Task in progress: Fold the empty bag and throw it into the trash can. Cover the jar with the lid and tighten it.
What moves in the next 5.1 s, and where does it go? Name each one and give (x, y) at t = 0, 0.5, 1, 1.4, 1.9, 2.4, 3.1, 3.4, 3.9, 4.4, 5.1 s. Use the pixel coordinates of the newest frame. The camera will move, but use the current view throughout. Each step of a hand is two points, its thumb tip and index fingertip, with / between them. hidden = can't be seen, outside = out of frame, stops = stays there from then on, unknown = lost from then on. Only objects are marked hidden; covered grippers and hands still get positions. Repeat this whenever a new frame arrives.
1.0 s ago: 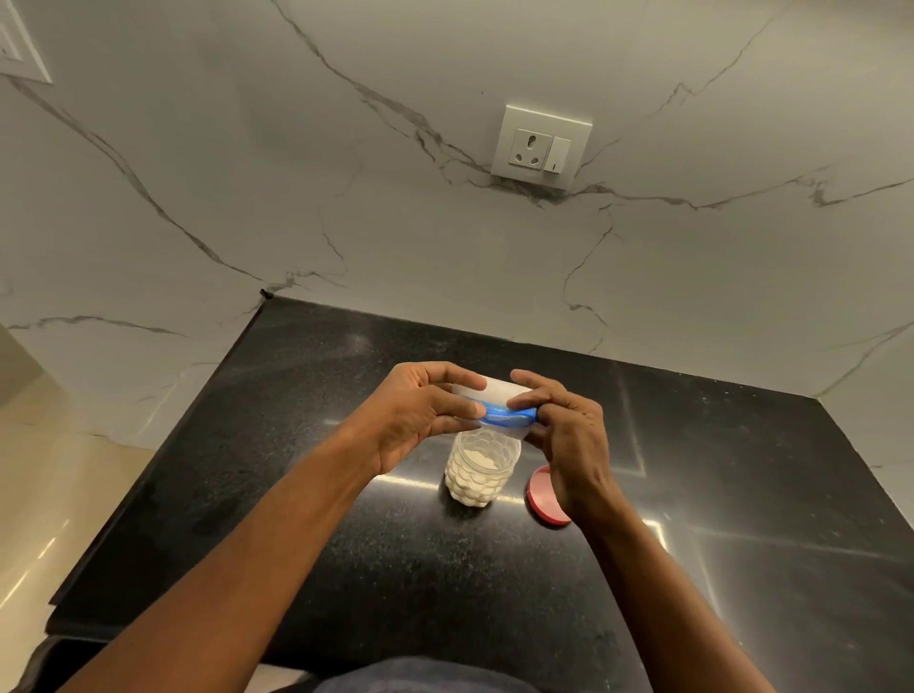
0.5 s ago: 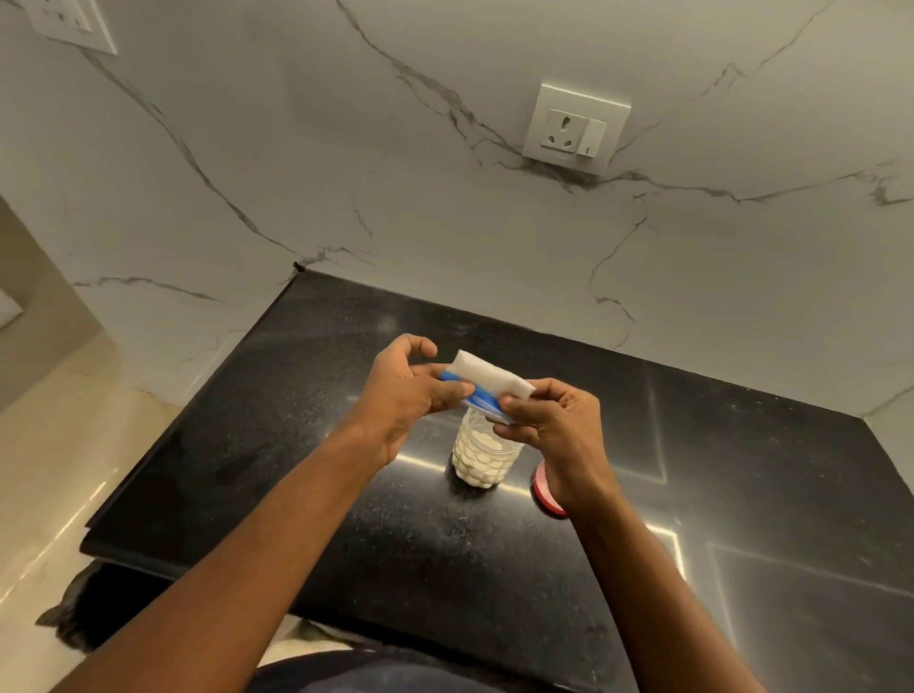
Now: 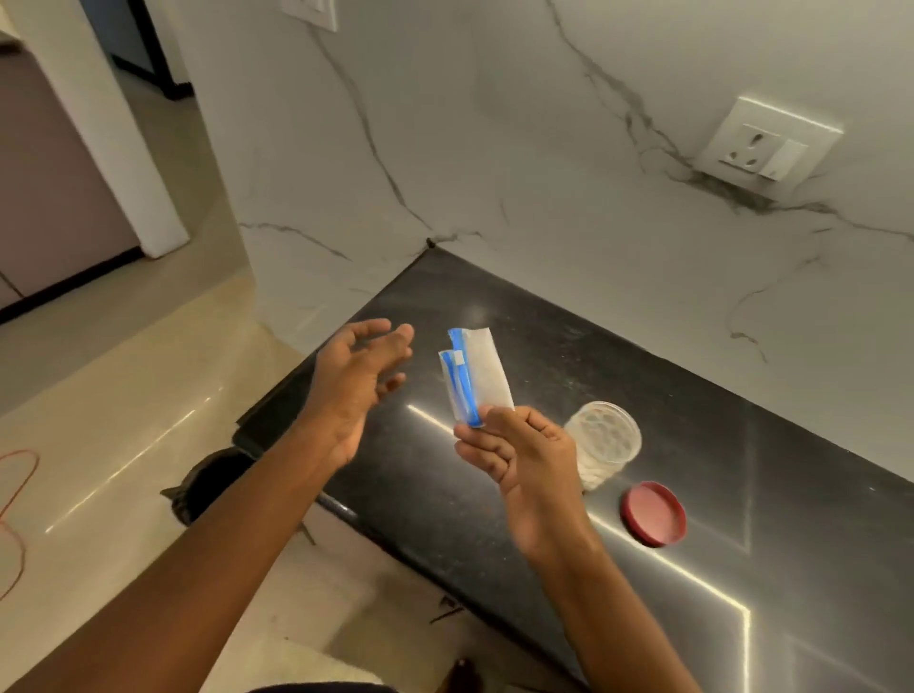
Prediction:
white and blue plastic bag: (476, 376) (243, 441) (247, 498) (248, 510) stops
clear textured jar: (598, 444) (598, 444) (598, 444) (598, 444) (598, 444) (598, 444) (598, 444) (598, 444) (595, 443) (579, 449) (583, 456)
red jar lid: (653, 513) (653, 513) (653, 513) (653, 513) (653, 513) (653, 513) (653, 513) (638, 508) (680, 460) (612, 427) (605, 427)
left hand: (407, 329)/(391, 323) (132, 435)/(125, 428) (143, 506)/(139, 504) (166, 520)/(162, 518) (101, 520)/(102, 514) (134, 502)/(140, 489) (526, 510)/(507, 438) (612, 504)/(559, 407) (620, 492)/(584, 412) (618, 482)/(595, 415) (606, 483)/(588, 419)
right hand: (485, 411)/(480, 414) (170, 468)/(173, 473) (209, 509)/(226, 514) (230, 523)/(237, 530) (183, 513)/(184, 511) (225, 509)/(219, 507) (600, 545)/(607, 526) (628, 530)/(649, 473) (662, 452)/(701, 432) (591, 445)/(624, 426) (580, 403)/(637, 428)

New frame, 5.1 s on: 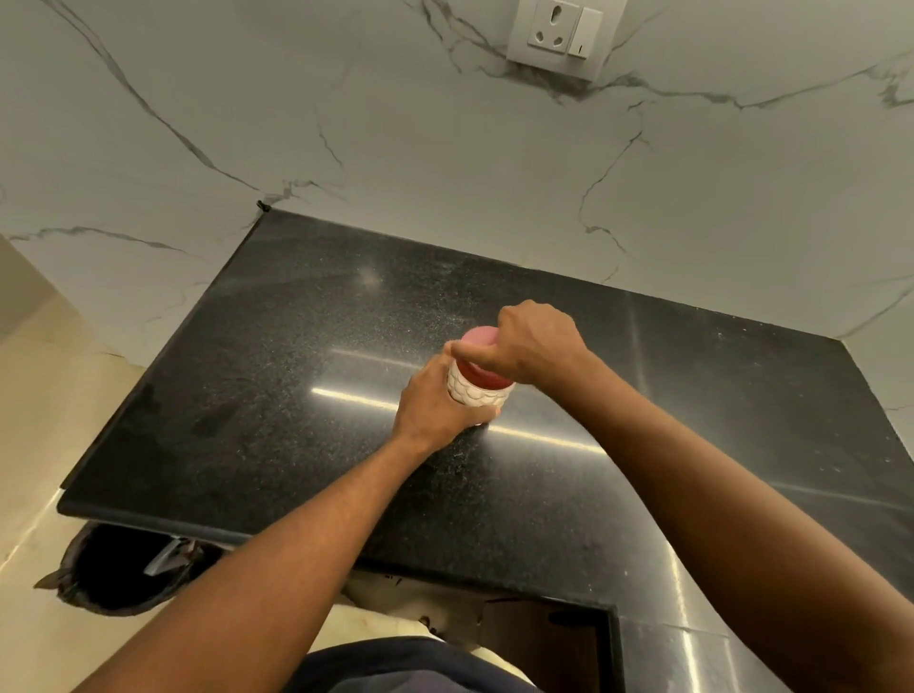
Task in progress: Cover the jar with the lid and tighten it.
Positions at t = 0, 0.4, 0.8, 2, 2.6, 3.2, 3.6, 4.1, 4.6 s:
clear textured jar: (476, 389) (473, 387) (477, 387) (471, 388) (471, 388) (469, 388) (475, 350) (452, 280) (437, 277)
red jar lid: (484, 356) (483, 358) (486, 356) (483, 365) (482, 362) (489, 357) (486, 320) (460, 250) (447, 241)
left hand: (499, 409)/(470, 352) (503, 408)/(474, 350) (502, 408)/(474, 346) (503, 409)/(474, 352) (503, 410)/(474, 349) (496, 416)/(453, 338) (475, 370)/(459, 316) (451, 293)/(439, 251) (416, 261)/(387, 208)
right hand: (452, 340)/(513, 347) (475, 382)/(462, 330) (495, 352)/(482, 318) (481, 399)/(451, 333) (477, 393)/(462, 327) (473, 386)/(516, 322) (468, 363)/(500, 327) (442, 282)/(479, 262) (476, 281)/(521, 245)

